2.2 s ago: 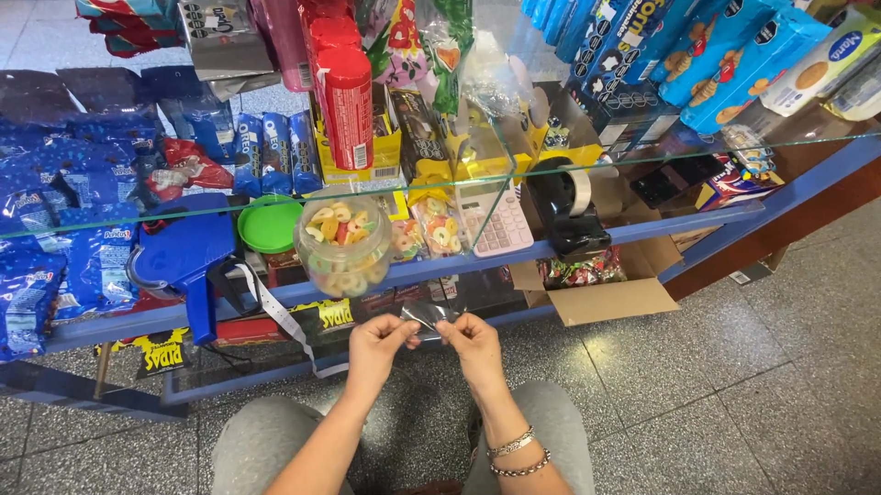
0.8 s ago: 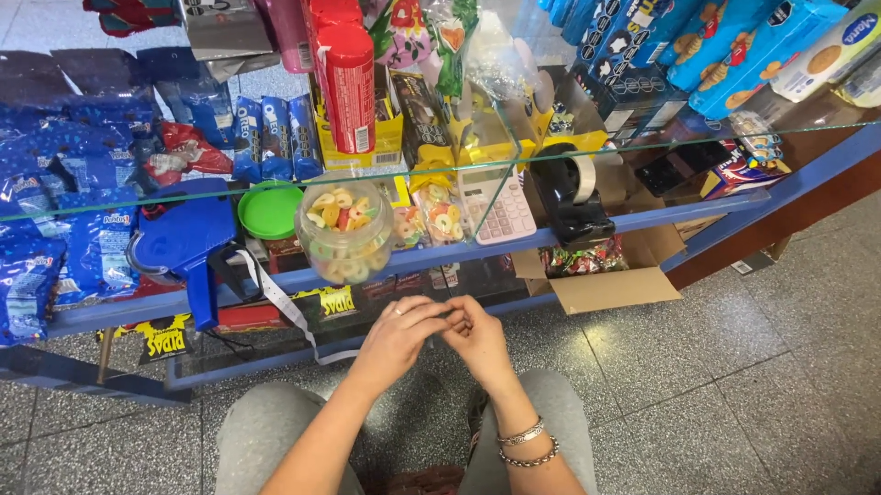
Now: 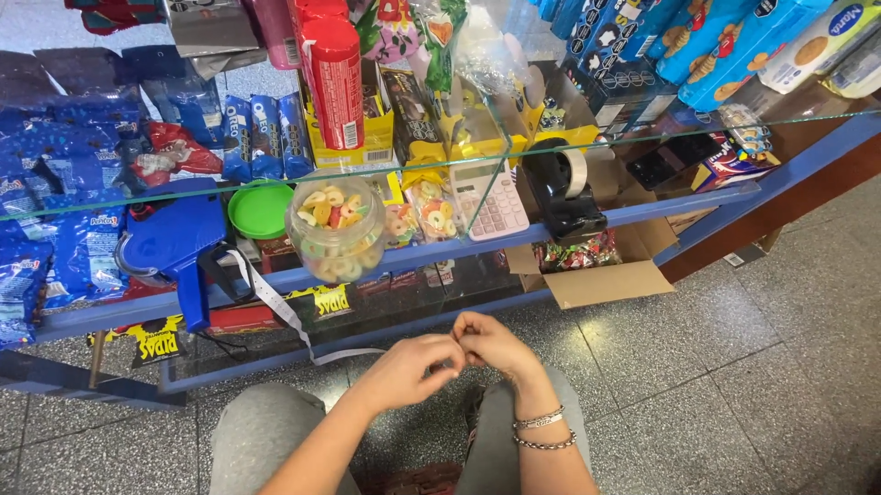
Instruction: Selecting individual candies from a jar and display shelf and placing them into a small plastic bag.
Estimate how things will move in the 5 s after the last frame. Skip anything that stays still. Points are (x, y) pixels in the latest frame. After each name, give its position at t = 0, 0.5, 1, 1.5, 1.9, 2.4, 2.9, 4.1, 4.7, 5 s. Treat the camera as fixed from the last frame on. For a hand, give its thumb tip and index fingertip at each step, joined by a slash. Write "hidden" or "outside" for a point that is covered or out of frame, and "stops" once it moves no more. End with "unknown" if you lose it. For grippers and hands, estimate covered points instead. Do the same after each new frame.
small clear plastic bag: (436, 338) (435, 353) (452, 366) (423, 393) (434, 382) (436, 393) (430, 427) (423, 331) (394, 307) (396, 302)
left hand: (453, 371)/(456, 372) (425, 319)/(429, 328) (439, 344)/(442, 347) (423, 342)/(427, 355) (433, 341)/(440, 355) (419, 363)/(422, 388) (417, 388)/(429, 423) (440, 346)/(444, 309) (419, 319)/(412, 288) (418, 320)/(414, 287)
right hand: (461, 346)/(457, 343) (440, 343)/(438, 327) (454, 320)/(459, 320) (447, 368)/(441, 365) (457, 380)/(444, 388) (447, 373)/(439, 393) (451, 395)/(444, 423) (441, 331)/(430, 311) (340, 203)/(329, 206) (322, 209)/(323, 211)

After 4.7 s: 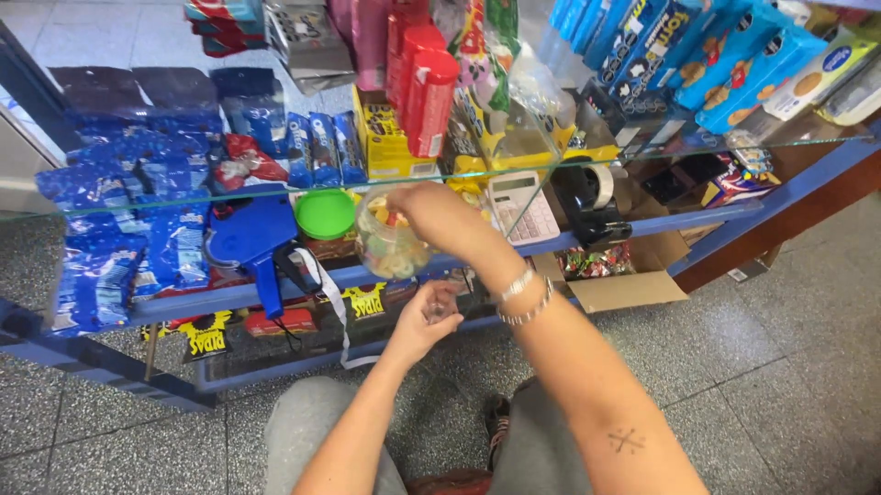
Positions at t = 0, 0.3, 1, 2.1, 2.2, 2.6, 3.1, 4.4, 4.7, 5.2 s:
small clear plastic bag: (439, 305) (441, 300) (439, 303) (445, 300) (446, 300) (444, 301) (433, 297) (419, 291) (352, 292) (365, 289)
pale green gummy ring: hidden hidden hidden hidden hidden hidden (441, 273) (415, 298) (351, 297) (363, 295)
left hand: (462, 316)/(455, 288) (461, 317)/(457, 287) (463, 314)/(457, 286) (466, 318)/(462, 291) (466, 319)/(462, 292) (465, 319)/(460, 292) (458, 308)/(450, 284) (439, 299)/(435, 279) (370, 279)/(357, 272) (381, 283)/(371, 277)
right hand: (407, 207)/(395, 210) (386, 214)/(383, 216) (445, 293)/(443, 294) (388, 220)/(385, 224) (388, 219)/(384, 224) (391, 208)/(388, 201) (442, 271)/(436, 257) (378, 215)/(369, 224) (383, 218)/(379, 224) (366, 208)/(361, 208)

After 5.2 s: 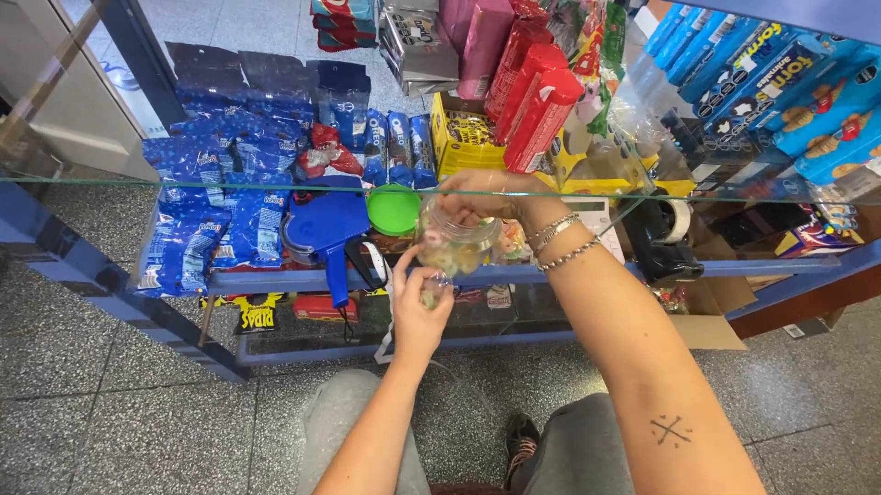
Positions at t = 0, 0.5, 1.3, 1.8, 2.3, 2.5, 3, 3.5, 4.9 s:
small clear plastic bag: (432, 292) (440, 294) (458, 314) (468, 305) (444, 292) (441, 292) (451, 296) (452, 310) (469, 310)
pink and white gummy ring: hidden hidden hidden (468, 303) (444, 292) (440, 290) (450, 296) hidden hidden
left hand: (449, 288)/(440, 280) (458, 289)/(449, 278) (485, 316)/(481, 296) (494, 309)/(486, 301) (466, 290)/(454, 288) (466, 292)/(457, 283) (474, 298)/(469, 288) (481, 311)/(474, 292) (490, 316)/(492, 307)
right hand: (444, 211)/(439, 210) (475, 233)/(455, 225) (475, 305)/(468, 302) (481, 223)/(458, 225) (470, 222)/(453, 240) (473, 216)/(450, 229) (513, 261)/(469, 263) (492, 296)/(454, 307) (473, 230)/(462, 237)

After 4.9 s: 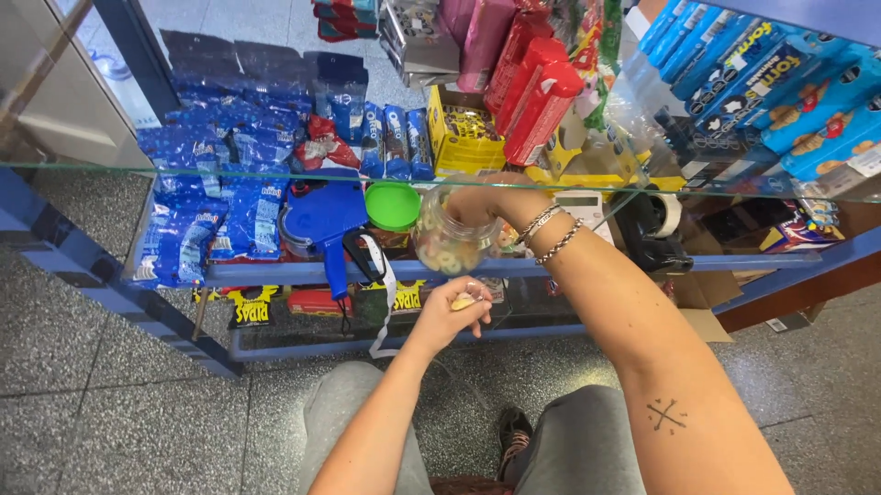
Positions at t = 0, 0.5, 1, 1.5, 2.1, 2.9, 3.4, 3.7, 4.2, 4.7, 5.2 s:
small clear plastic bag: (468, 301) (462, 299) (464, 299) (465, 305) (468, 312) (506, 322) (520, 327) (514, 321) (496, 318) (503, 300) (527, 289)
yellow and white gummy ring: (463, 302) (457, 301) (459, 302) (461, 309) (463, 314) (497, 317) (513, 326) (505, 321) (488, 318) (495, 302) (520, 293)
green and white gummy ring: hidden hidden hidden (472, 300) (491, 310) (513, 322) (526, 326) (519, 326) (507, 312) (515, 297) (540, 289)
left hand: (489, 307)/(490, 298) (485, 306)/(486, 296) (488, 308)/(483, 291) (488, 317)/(489, 295) (491, 325)/(495, 298) (506, 329)/(509, 305) (521, 315)/(528, 310) (510, 309)/(515, 306) (498, 293)/(509, 295) (476, 218)/(485, 210) (516, 195)/(506, 221)
right hand: (470, 223)/(458, 231) (475, 223)/(466, 229) (491, 227)/(483, 223) (480, 297)/(483, 294) (472, 309)/(477, 302) (520, 311)/(519, 310) (536, 321)/(543, 303) (553, 301)/(546, 294) (492, 328)/(489, 306) (508, 309)/(503, 291) (534, 304)/(526, 285)

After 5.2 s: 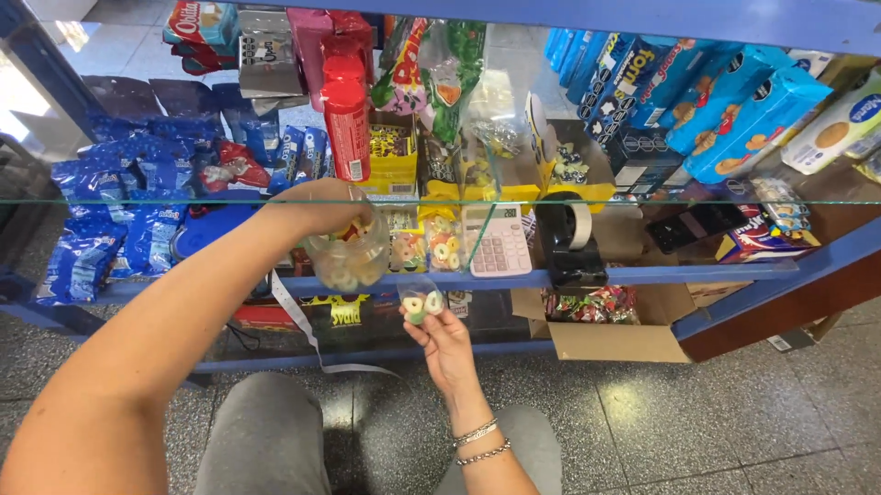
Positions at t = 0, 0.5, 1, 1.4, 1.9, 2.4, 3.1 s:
orange and white gummy ring: hidden hidden hidden hidden hidden (371, 241) (409, 296)
left hand: (355, 205)/(361, 232) (339, 225)/(358, 236) (355, 226)/(358, 235) (355, 227)/(357, 230) (355, 207)/(356, 201) (360, 241)/(370, 232) (413, 318)/(388, 264)

